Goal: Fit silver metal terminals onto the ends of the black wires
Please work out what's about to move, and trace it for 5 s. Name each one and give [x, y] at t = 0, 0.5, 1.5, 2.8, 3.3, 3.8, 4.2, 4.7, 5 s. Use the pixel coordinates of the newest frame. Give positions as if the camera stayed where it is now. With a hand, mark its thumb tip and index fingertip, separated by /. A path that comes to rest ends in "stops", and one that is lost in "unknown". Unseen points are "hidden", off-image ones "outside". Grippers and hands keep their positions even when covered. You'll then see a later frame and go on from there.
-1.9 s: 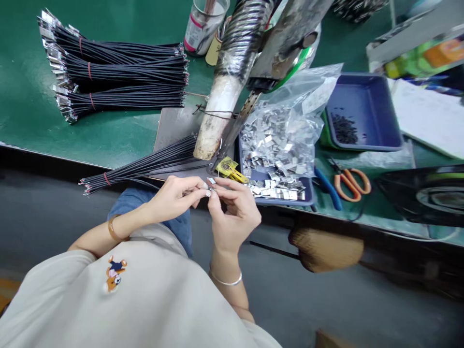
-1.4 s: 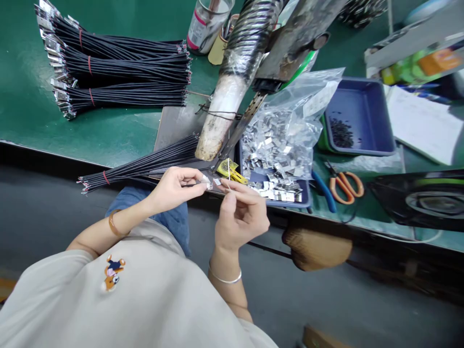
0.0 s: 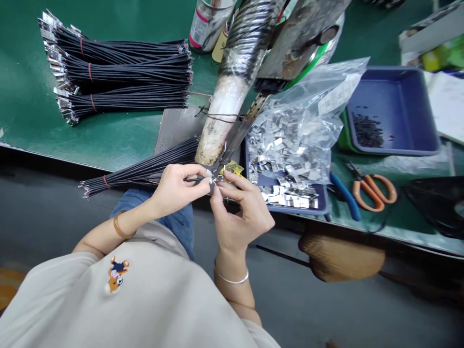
black wires with silver ends: [193, 179] [193, 183] [190, 193] [193, 182] [186, 195] [190, 188] [186, 187] [190, 190] [190, 190]
silver metal terminal: [215, 179] [216, 184] [209, 196] [216, 183] [204, 192] hidden hidden hidden hidden
silver metal terminal: hidden hidden hidden hidden hidden hidden [235, 195] [214, 185] [212, 185]
thin silver solder wire: [223, 178] [227, 173] hidden [231, 170] [232, 173] [233, 176] stops
left hand: [210, 183]/[213, 186] [210, 186]/[211, 190] [206, 200]/[204, 201] [212, 186]/[205, 192] [205, 197]/[205, 198] [204, 192]/[202, 192] [208, 191]/[204, 193] [214, 199]/[208, 195] [217, 196]/[205, 198]
right hand: [217, 187]/[216, 190] [214, 190]/[215, 195] [214, 192]/[213, 197] [217, 193]/[218, 197] [322, 198]/[330, 199] unknown

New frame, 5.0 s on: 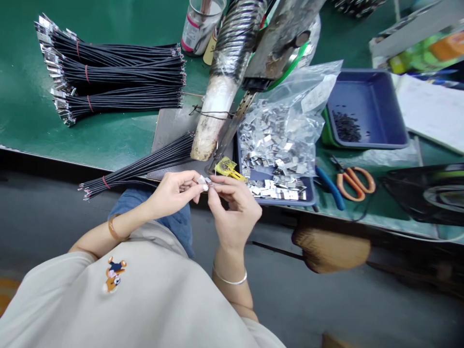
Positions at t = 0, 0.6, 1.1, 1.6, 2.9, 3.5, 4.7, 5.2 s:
black wires with silver ends: [187, 186] [184, 180] [188, 178] [188, 175] [189, 177] [190, 187] [187, 176] [188, 176]
thin silver solder wire: [225, 171] [223, 170] [223, 169] hidden hidden [228, 162] stops
left hand: [213, 190]/[202, 193] [209, 183]/[201, 189] [205, 180]/[206, 186] [206, 176]/[208, 181] [204, 178]/[205, 184] [206, 191]/[204, 194] [209, 178]/[203, 184] [206, 179]/[201, 187]
right hand: [210, 187]/[208, 190] [220, 191]/[219, 191] [210, 186]/[212, 187] [210, 181]/[209, 183] [214, 181]/[215, 186] [218, 182]/[220, 189] [212, 183]/[213, 188] [213, 188]/[214, 194]

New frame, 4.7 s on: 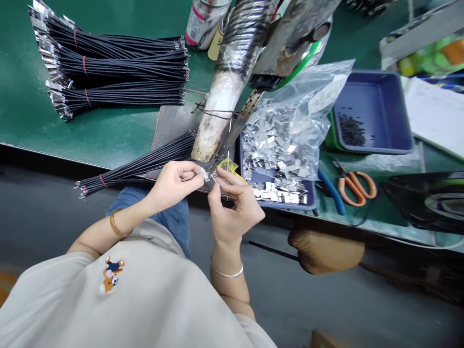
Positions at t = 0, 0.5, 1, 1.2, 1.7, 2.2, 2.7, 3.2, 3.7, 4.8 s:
black wires with silver ends: [187, 176] [188, 177] [188, 177] [187, 178] [182, 190] [184, 179] [185, 186] [187, 187] [183, 187] [185, 179]
silver metal terminal: [211, 175] [212, 176] [213, 177] [213, 176] [199, 189] hidden hidden hidden hidden hidden
silver metal terminal: hidden hidden hidden hidden hidden hidden [229, 184] [209, 180] [206, 180] [211, 180]
thin silver solder wire: [228, 162] [230, 162] [232, 160] [229, 162] [228, 165] [227, 167] [226, 170] hidden hidden [221, 171]
left hand: [210, 179]/[203, 185] [206, 180]/[201, 187] [206, 181]/[199, 189] [207, 180]/[200, 188] [198, 195]/[200, 196] [192, 176]/[192, 180] [207, 191]/[203, 197] [206, 191]/[204, 192] [210, 193]/[199, 193] [207, 183]/[206, 189]
right hand: [212, 184]/[213, 189] [213, 189]/[214, 196] [215, 192]/[216, 199] [214, 190]/[215, 197] [322, 199]/[327, 206] [271, 171]/[276, 176] [232, 189]/[233, 195] [211, 189]/[210, 189] [209, 190]/[207, 190] [211, 192]/[212, 195]

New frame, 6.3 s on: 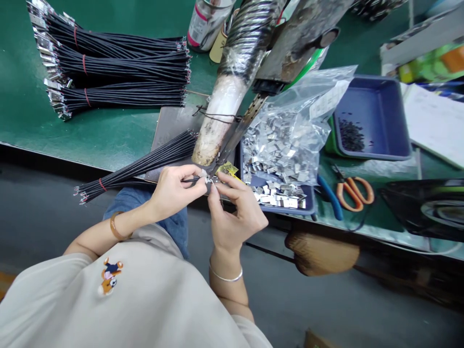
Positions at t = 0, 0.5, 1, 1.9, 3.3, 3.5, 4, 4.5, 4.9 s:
black wires with silver ends: [189, 180] [190, 181] [188, 187] [185, 195] [188, 184] [188, 192] [180, 179] [173, 168] [189, 195]
silver metal terminal: [213, 179] [214, 180] [216, 191] [209, 195] [210, 182] [212, 193] hidden hidden hidden
thin silver solder wire: hidden hidden hidden [214, 183] [223, 174] hidden hidden hidden [231, 166]
left hand: [206, 184]/[207, 185] [206, 184]/[207, 186] [208, 193]/[203, 198] [208, 205]/[204, 203] [202, 184]/[202, 190] [201, 196]/[201, 201] [177, 162]/[182, 158] [180, 171]/[185, 171] [206, 198]/[206, 199]
right hand: [212, 186]/[211, 189] [211, 184]/[212, 189] [213, 195]/[215, 197] [213, 194]/[212, 200] [211, 191]/[211, 195] [241, 197]/[240, 196] [260, 181]/[274, 189] [267, 169]/[275, 183] [234, 192]/[229, 197]

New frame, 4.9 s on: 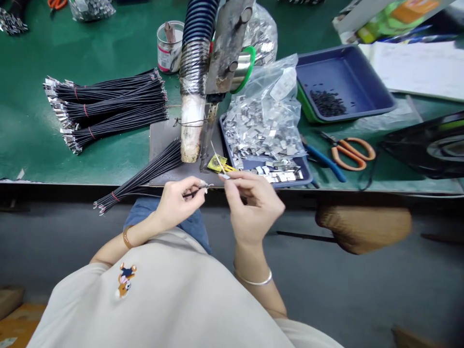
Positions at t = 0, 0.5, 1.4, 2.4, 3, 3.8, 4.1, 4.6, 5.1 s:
black wires with silver ends: [191, 192] [185, 189] [192, 195] [183, 186] [184, 183] [185, 176] [186, 177] stops
silver metal terminal: [224, 177] [206, 181] [207, 184] [207, 181] [205, 179] [205, 172] stops
thin silver solder wire: [218, 159] [207, 170] hidden [207, 172] [213, 168] hidden hidden hidden hidden
left hand: [205, 191]/[207, 192] [211, 189]/[203, 190] [202, 190]/[203, 196] [205, 189]/[200, 189] [205, 184]/[202, 188] [205, 177]/[203, 177] [202, 178]/[203, 179] stops
right hand: [225, 180]/[224, 185] [208, 186]/[206, 188] [211, 191]/[205, 191] [214, 188]/[210, 188] [210, 190]/[210, 192] [207, 181]/[204, 184] [207, 181]/[205, 183] [208, 183]/[207, 185] [206, 179]/[204, 182]

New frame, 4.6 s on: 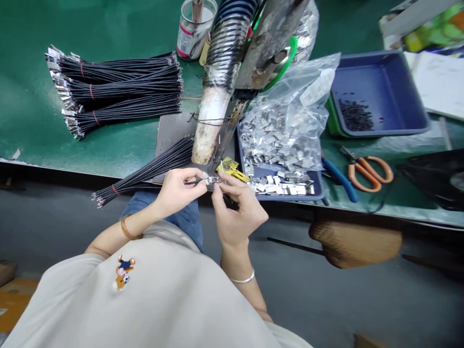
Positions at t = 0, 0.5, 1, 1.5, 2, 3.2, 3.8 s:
black wires with silver ends: [192, 181] [192, 179] [191, 178] [198, 191] [187, 191] [191, 190] [189, 177]
silver metal terminal: [213, 180] [215, 177] [214, 178] [219, 188] [213, 190] [218, 188] [211, 176]
thin silver solder wire: hidden hidden hidden [226, 164] [221, 173] [217, 179] [224, 166]
left hand: [208, 184]/[209, 187] [208, 182]/[210, 184] [208, 183]/[209, 187] [208, 191]/[214, 194] [208, 197]/[205, 197] [211, 194]/[214, 193] [213, 181]/[207, 181]
right hand: [215, 186]/[214, 188] [213, 182]/[211, 185] [215, 184]/[211, 188] [227, 181]/[229, 186] [221, 188]/[220, 193] [226, 191]/[225, 198] [215, 186]/[215, 191]

